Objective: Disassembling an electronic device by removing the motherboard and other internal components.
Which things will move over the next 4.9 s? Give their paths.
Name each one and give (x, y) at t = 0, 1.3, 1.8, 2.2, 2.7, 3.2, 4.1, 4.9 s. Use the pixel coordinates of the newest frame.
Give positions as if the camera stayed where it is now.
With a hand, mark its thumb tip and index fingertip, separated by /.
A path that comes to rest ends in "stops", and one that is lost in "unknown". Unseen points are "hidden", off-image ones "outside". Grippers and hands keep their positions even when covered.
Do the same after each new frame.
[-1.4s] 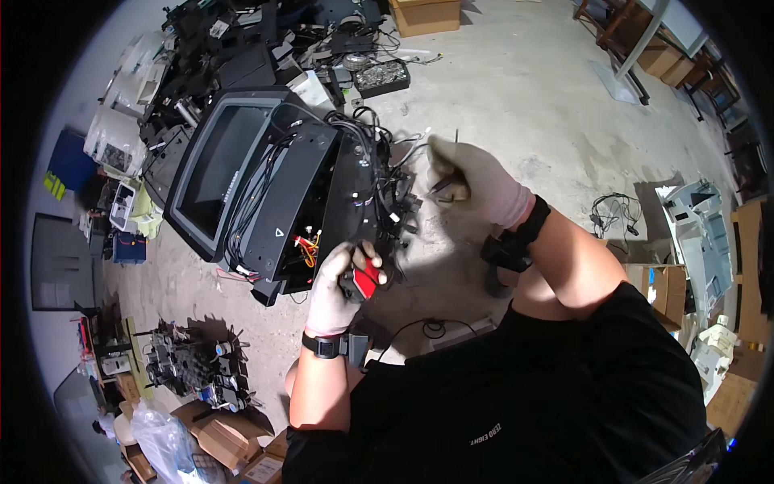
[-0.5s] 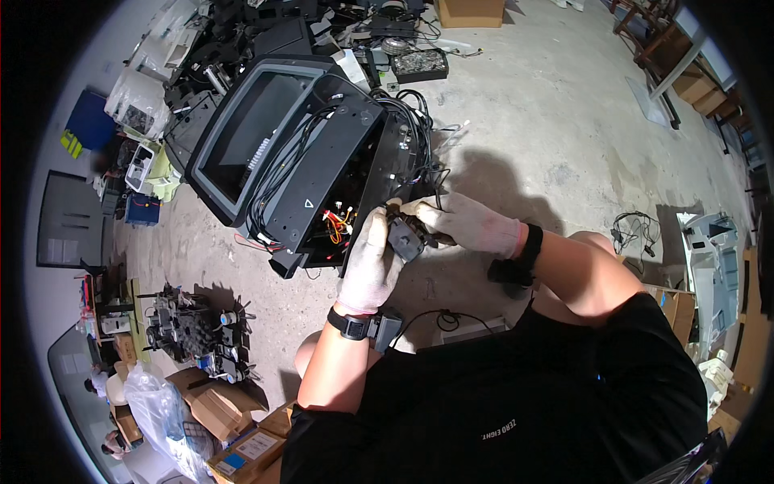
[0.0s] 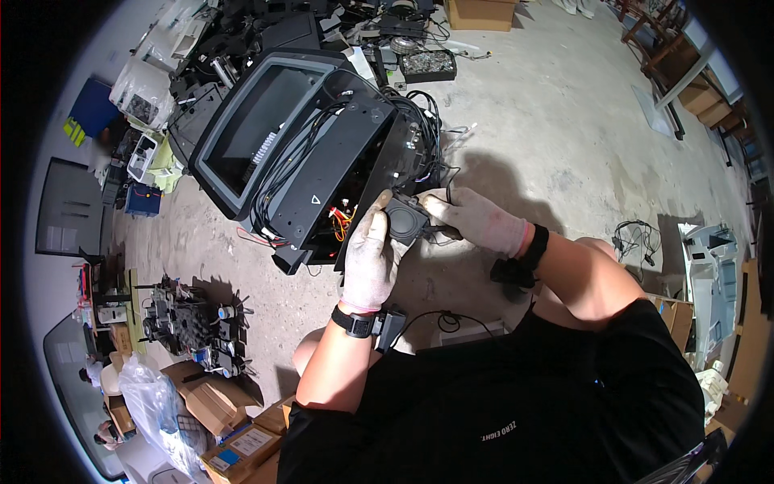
small black speaker module with red backing: (405, 221) (489, 247) hidden hidden hidden hidden hidden (360, 196)
black cable with oval inline connector: (450, 188) (499, 118) (480, 194) hidden hidden hidden hidden hidden
thin screwdriver: (449, 195) (544, 109) (492, 111) (465, 99) (437, 115) hidden hidden (477, 101)
black metal panel with studs: (394, 169) (394, 169) (394, 169) (453, 184) (405, 213) (409, 214) (400, 216) (412, 216)
left hand: (377, 211)/(392, 191) (503, 231)/(503, 238) (436, 196)/(413, 171) (446, 235)/(424, 208) (354, 159)/(365, 159) (364, 162)/(373, 162) (344, 162)/(354, 164) (342, 166)/(352, 161)
right hand: (425, 205)/(412, 210) (524, 100)/(522, 110) (471, 116)/(468, 129) (444, 101)/(436, 106) (431, 123)/(431, 130) (433, 124)/(435, 129) (425, 120)/(419, 130) (461, 108)/(459, 117)

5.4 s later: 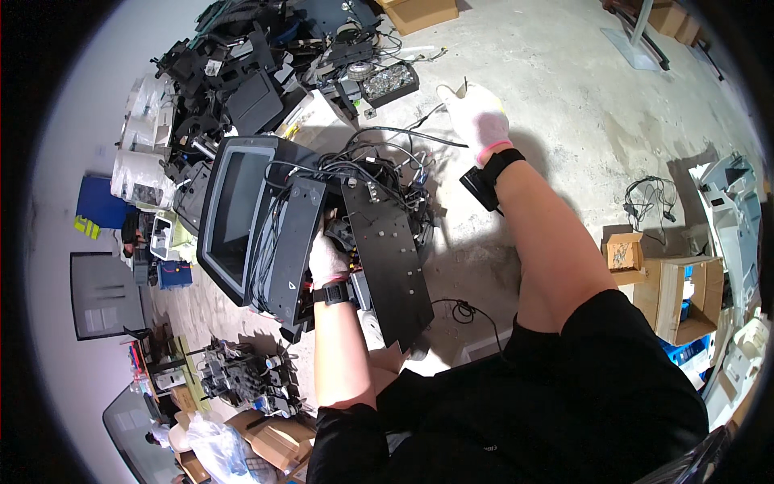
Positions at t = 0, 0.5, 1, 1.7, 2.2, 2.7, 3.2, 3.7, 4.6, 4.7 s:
small black speaker module with red backing: hidden hidden hidden hidden hidden hidden hidden (378, 292) (364, 325) (367, 320)
thin screwdriver: (466, 87) hidden hidden hidden hidden hidden hidden (485, 147) (422, 297) (425, 293)
black metal panel with studs: (389, 260) (390, 258) (385, 254) (380, 244) (382, 247) (374, 241) (368, 230) (337, 280) stops
left hand: (324, 217)/(335, 212) (319, 211)/(332, 210) (332, 223)/(321, 218) (329, 228)/(323, 220) (326, 229)/(332, 223) (339, 227)/(336, 218) (330, 236)/(341, 238) (349, 276)/(373, 270) (363, 348)/(336, 292) (382, 340)/(336, 285)
right hand: (444, 92)/(458, 99) (358, 159)/(354, 155) (353, 165)/(358, 160) (351, 162)/(354, 160) (351, 161)/(341, 158) (350, 165)/(344, 165) (365, 160)/(378, 159) (487, 160)/(498, 159) (394, 337)/(367, 288) (405, 327)/(374, 282)

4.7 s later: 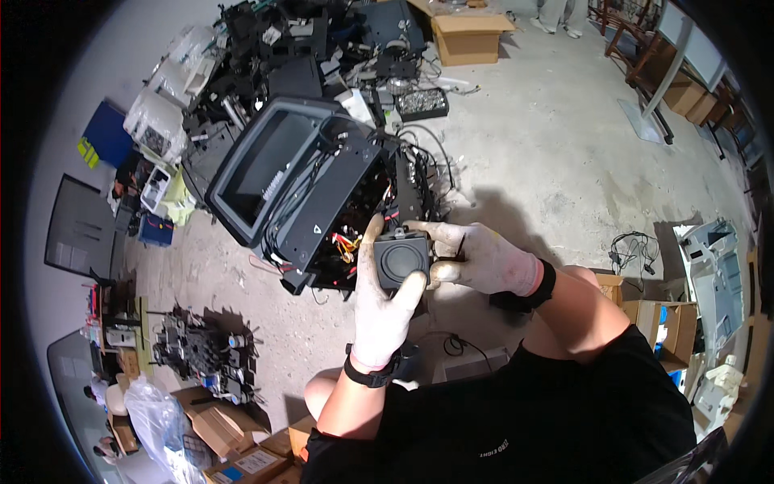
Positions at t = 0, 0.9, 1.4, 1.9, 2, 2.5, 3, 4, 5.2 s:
small black speaker module with red backing: (402, 261) (404, 273) (396, 259) (379, 262) (394, 264) (392, 270) (403, 253) (321, 236) (99, 324)
black cable with oval inline connector: hidden hidden hidden hidden hidden hidden hidden (398, 226) (373, 220)
thin screwdriver: (460, 248) (449, 273) (448, 265) (456, 254) (449, 266) (460, 296) (472, 297) (465, 213) (481, 192)
left hand: (422, 274)/(379, 223) (357, 276)/(378, 230) (355, 277)/(375, 232) (343, 291)/(366, 242) (346, 289)/(377, 244) (383, 273)/(386, 239) (350, 259)/(378, 228) (292, 238)/(330, 227) (85, 327)/(101, 312)
right hand: (435, 277)/(413, 232) (431, 310)/(406, 227) (419, 285)/(401, 216) (417, 281)/(410, 197) (419, 292)/(403, 216) (421, 294)/(403, 243) (442, 268)/(408, 244) (446, 239)/(453, 238) (472, 211)/(474, 214)

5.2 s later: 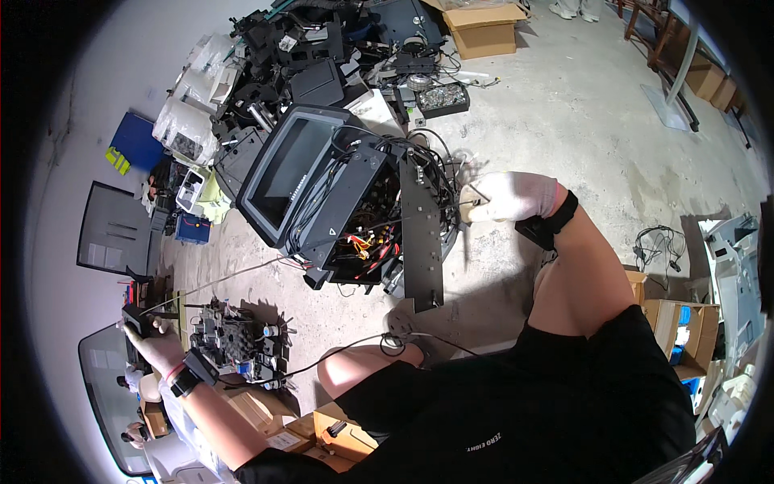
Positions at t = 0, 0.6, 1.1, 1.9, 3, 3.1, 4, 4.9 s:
small black speaker module with red backing: (137, 321) (129, 343) (360, 305) (363, 333) (400, 352) (400, 352) (383, 349) (398, 358)
black cable with oval inline connector: (375, 226) (423, 234) (397, 269) (405, 291) (412, 315) (412, 315) (419, 332) (417, 321)
thin screwdriver: (479, 195) (483, 204) (490, 236) (500, 299) (507, 330) (508, 330) (511, 361) (508, 350)
left hand: (123, 324)/(138, 310) (120, 345)/(124, 323) (322, 307)/(357, 258) (393, 352)/(360, 296) (416, 340)/(406, 328) (425, 345)/(404, 327) (417, 348)/(403, 316) (415, 338)/(405, 312)
right hand: (470, 214)/(474, 216) (457, 221)/(475, 235) (458, 262)/(442, 247) (448, 287)/(432, 268) (455, 306)/(436, 310) (455, 305)/(436, 309) (457, 323)/(463, 335) (447, 317)/(452, 316)

